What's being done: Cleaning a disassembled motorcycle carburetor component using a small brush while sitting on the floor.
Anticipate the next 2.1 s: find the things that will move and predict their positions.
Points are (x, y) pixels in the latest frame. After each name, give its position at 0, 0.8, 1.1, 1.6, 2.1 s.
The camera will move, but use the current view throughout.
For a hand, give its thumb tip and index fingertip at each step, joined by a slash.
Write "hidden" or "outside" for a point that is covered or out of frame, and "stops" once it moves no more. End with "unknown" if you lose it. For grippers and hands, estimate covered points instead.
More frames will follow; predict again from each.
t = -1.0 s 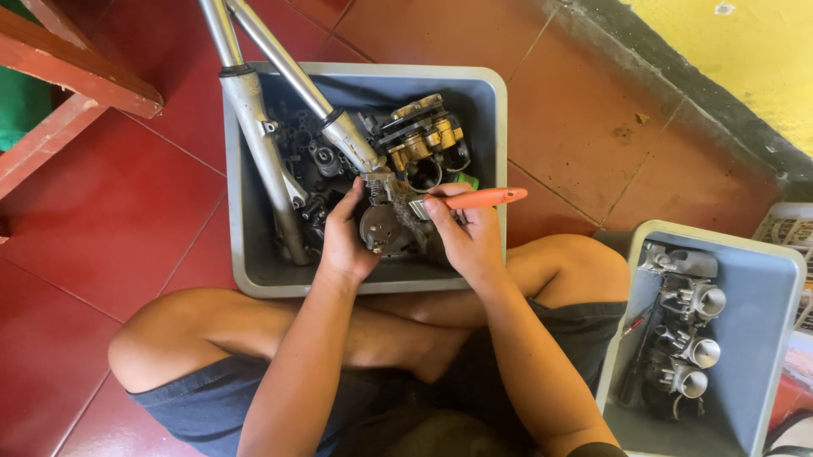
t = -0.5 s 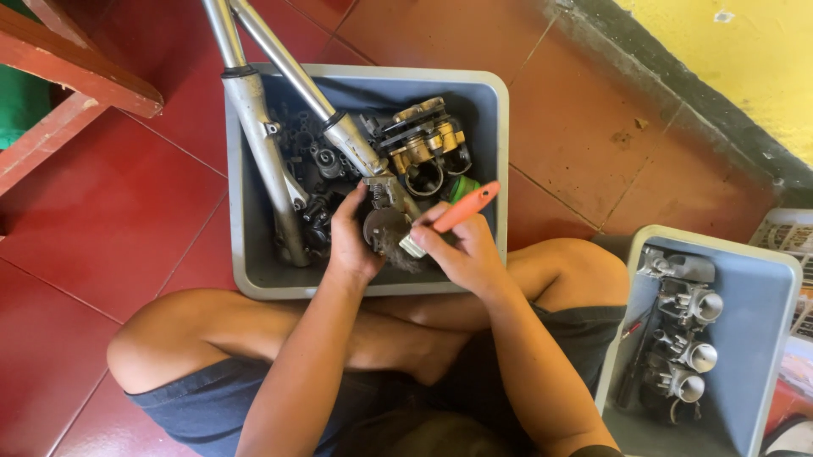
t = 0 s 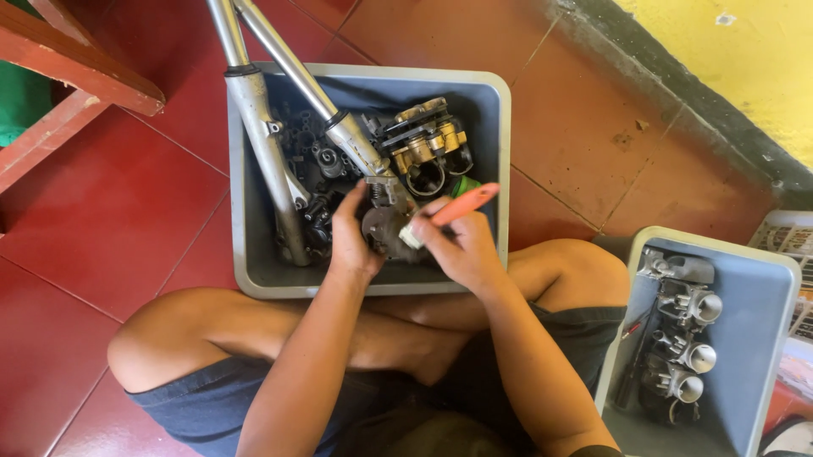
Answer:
left hand: (360, 181)/(381, 181) (332, 176)/(377, 176) (342, 173)/(381, 175) (336, 177)/(377, 176) (334, 175)/(377, 176)
right hand: (412, 225)/(412, 222) (422, 216)/(421, 216) (426, 215)/(427, 219) (427, 211)/(424, 209) (430, 208)/(426, 205)

